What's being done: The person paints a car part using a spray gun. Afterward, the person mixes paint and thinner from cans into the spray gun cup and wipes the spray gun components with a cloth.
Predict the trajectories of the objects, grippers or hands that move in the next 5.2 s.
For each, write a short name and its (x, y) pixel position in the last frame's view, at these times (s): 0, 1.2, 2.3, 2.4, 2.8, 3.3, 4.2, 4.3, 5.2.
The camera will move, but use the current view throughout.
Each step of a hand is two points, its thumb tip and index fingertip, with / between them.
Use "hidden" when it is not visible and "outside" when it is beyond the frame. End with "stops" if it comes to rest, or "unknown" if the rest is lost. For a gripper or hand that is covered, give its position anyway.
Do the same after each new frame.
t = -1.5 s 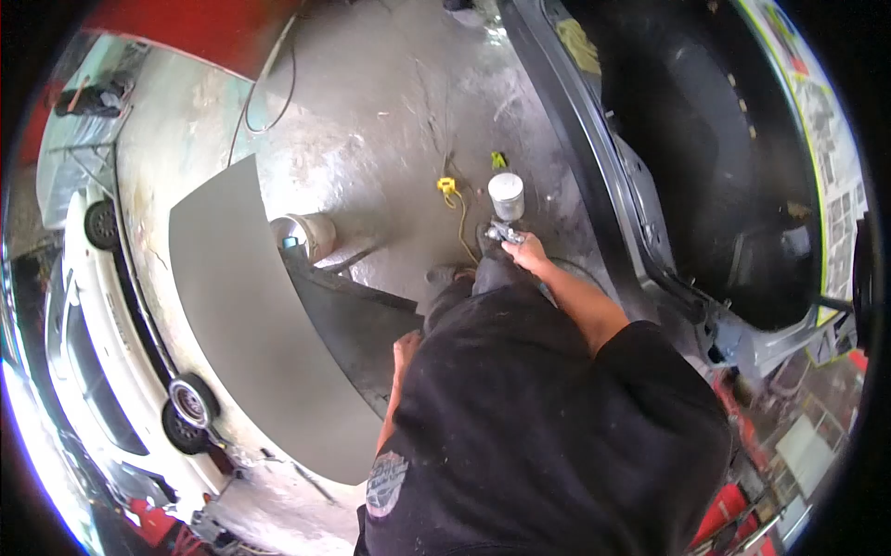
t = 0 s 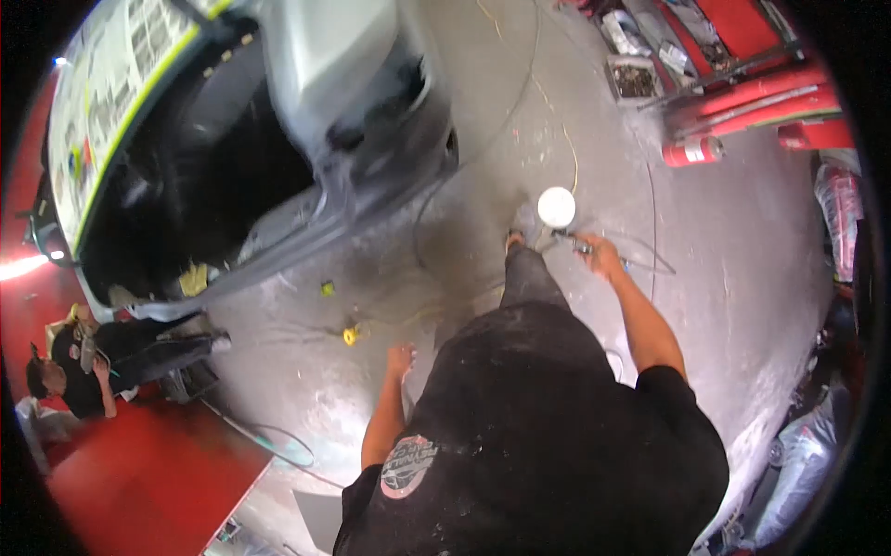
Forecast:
spray gun with white-lidded cup: (560, 227) outside outside outside outside outside outside outside hidden
dark air hose: (647, 254) (659, 54) outside outside outside outside hidden hidden hidden
left hand: (410, 344)/(416, 349) (503, 11)/(500, 16) outside outside outside outside outside outside outside
right hand: (580, 249)/(572, 235) (627, 16)/(618, 6) outside outside outside outside outside outside unknown

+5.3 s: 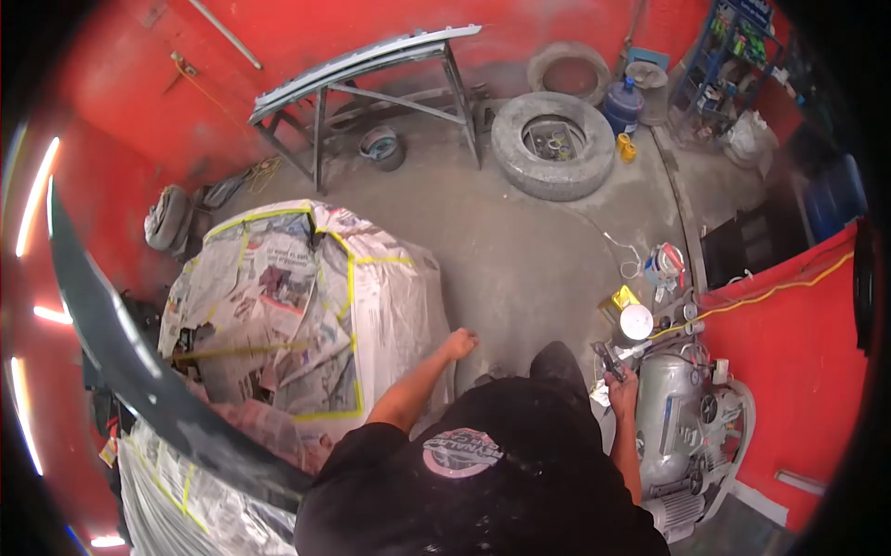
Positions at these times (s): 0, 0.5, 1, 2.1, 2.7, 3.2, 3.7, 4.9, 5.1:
spray gun with white-lidded cup: (618, 341) (595, 206) (525, 93) (453, 26) (427, 21) (454, 10) (461, 14) (472, 10) (460, 14)
dark air hose: hidden hidden (586, 189) hidden (405, 38) (430, 35) (447, 31) (457, 31) (452, 23)
left hand: (476, 340)/(474, 336) (485, 249)/(481, 251) (501, 92)/(497, 74) (451, 19)/(450, 10) (409, 55)/(409, 42) (422, 52)/(428, 56) (454, 38)/(461, 41) (465, 34)/(470, 38) (458, 41)/(466, 44)
right hand: (609, 376)/(611, 365) (590, 231)/(597, 226) (523, 120)/(526, 109) (442, 39)/(450, 39) (413, 28)/(417, 36) (441, 18)/(444, 27) (445, 17)/(452, 23) (455, 14)/(468, 21) (446, 13)/(452, 20)

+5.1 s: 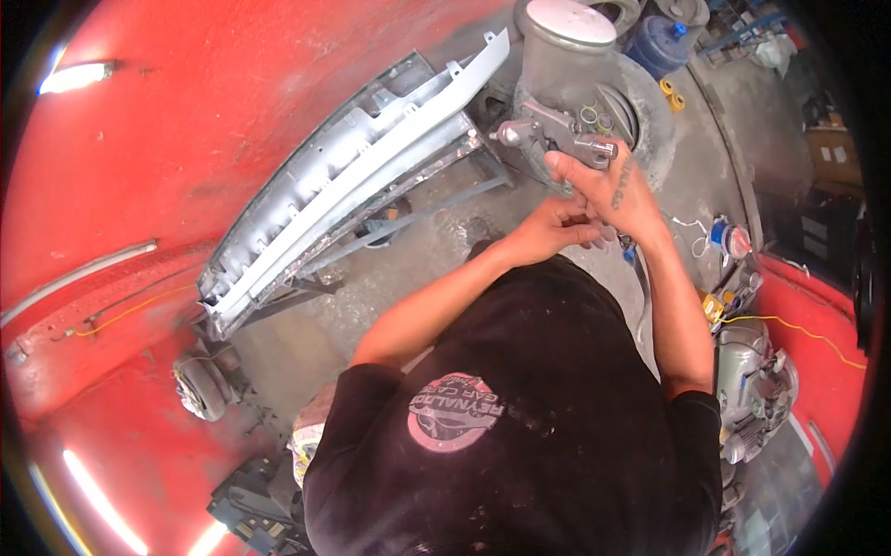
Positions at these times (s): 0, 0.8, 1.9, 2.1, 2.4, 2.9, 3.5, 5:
spray gun with white-lidded cup: (554, 104) (565, 72) (489, 114) (484, 122) (608, 81) (473, 153) (423, 160) (400, 223)
dark air hose: (645, 299) (650, 279) hidden hidden (623, 273) (565, 313) (466, 371) (429, 384)
left hand: (597, 231)/(607, 224) (460, 263)/(459, 260) (459, 267)/(458, 265) (459, 268)/(458, 268) (454, 279)/(455, 280) (434, 286)/(435, 287) (400, 286)/(403, 285) (388, 315)/(391, 305)
right hand: (554, 156)/(570, 169) (560, 117)/(580, 128) (492, 181)/(510, 161) (492, 182)/(506, 169) (579, 111)/(599, 111) (472, 213)/(492, 190) (406, 217)/(439, 209) (382, 266)/(413, 256)

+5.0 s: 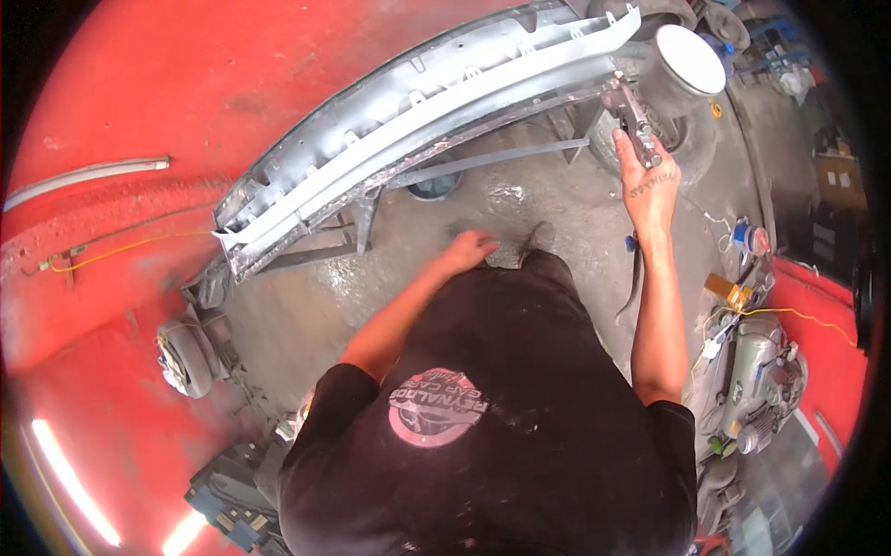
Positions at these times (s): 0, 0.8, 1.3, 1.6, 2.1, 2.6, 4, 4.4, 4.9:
spray gun with white-lidded cup: (643, 97) (236, 189) (196, 198) (267, 223) (328, 248) (207, 282) (357, 249) (334, 277) (390, 288)
dark air hose: (635, 285) (384, 255) (351, 233) (368, 277) (398, 349) (309, 340) (366, 372) (333, 367) (343, 357)
left hand: (496, 248)/(493, 239) (445, 268)/(463, 281) (388, 210)/(396, 212) (435, 282)/(442, 269) (419, 327)/(428, 318) (358, 326)/(362, 319) (313, 316)/(317, 313) (305, 325)/(311, 324) (303, 325)/(306, 324)
right hand: (617, 133)/(629, 140) (259, 234)/(272, 220) (238, 241)/(242, 223) (278, 263)/(279, 238) (312, 267)/(335, 276) (211, 313)/(223, 305) (342, 274)/(368, 266) (315, 301)/(330, 291) (357, 294)/(369, 290)

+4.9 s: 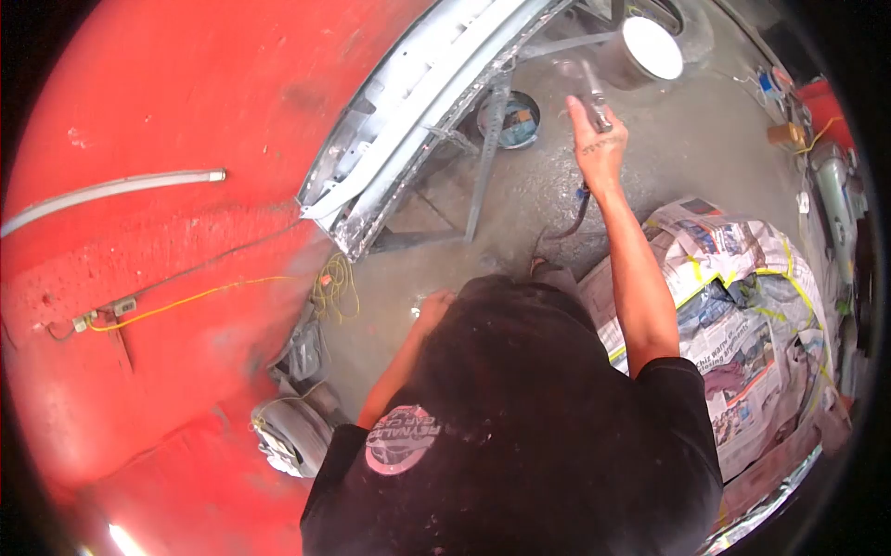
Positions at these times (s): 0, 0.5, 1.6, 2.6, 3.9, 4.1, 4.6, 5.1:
spray gun with white-lidded cup: (606, 72) (423, 196) (381, 178) (378, 242) (323, 249) (294, 267) (504, 106) (410, 153)
dark air hose: (568, 231) hidden (429, 340) (401, 358) hidden hidden (510, 298) (544, 253)
left hand: (452, 296)/(453, 296) (428, 299)/(433, 296) (401, 313)/(405, 307) (398, 323)/(401, 321) (397, 321)/(400, 318) (395, 324)/(397, 322) (397, 322)/(402, 315) (426, 295)/(428, 299)
right hand: (571, 101)/(574, 109) (426, 246)/(439, 228) (372, 215)/(394, 202) (369, 272)/(384, 265) (331, 288)/(341, 276) (308, 303)/(319, 284) (481, 143)/(506, 141) (412, 206)/(434, 181)

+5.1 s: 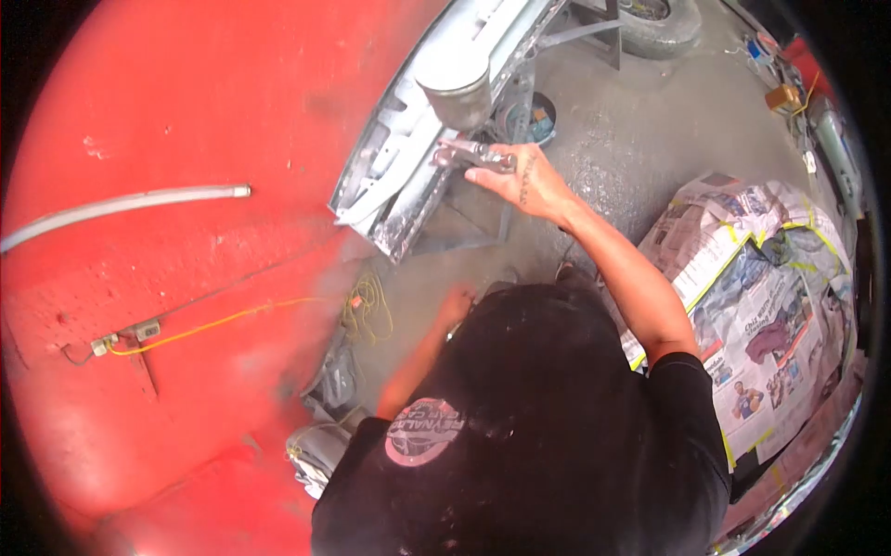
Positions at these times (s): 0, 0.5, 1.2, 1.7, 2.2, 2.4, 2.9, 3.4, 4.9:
spray gun with white-lidded cup: (462, 128) (635, 30) (638, 19) (601, 51) (652, 13) (595, 54) (568, 64) outside outside
dark air hose: (601, 220) (621, 176) (633, 155) (643, 137) (653, 118) (656, 114) (662, 104) (668, 95) hidden
left hand: (473, 294)/(474, 298) (485, 298)/(485, 303) (498, 282)/(498, 283) (494, 281)/(494, 283) (488, 293)/(489, 297) (496, 285)/(497, 287) (507, 267)/(505, 275) (510, 243)/(511, 247) (653, 122)/(643, 128)
right hand: (472, 177)/(486, 157) (609, 48)/(615, 57) (623, 29)/(624, 37) (601, 75)/(596, 83) (644, 8)/(643, 12) (595, 80)/(593, 77) (580, 104)/(580, 95) (642, 2)/(646, 12) outside

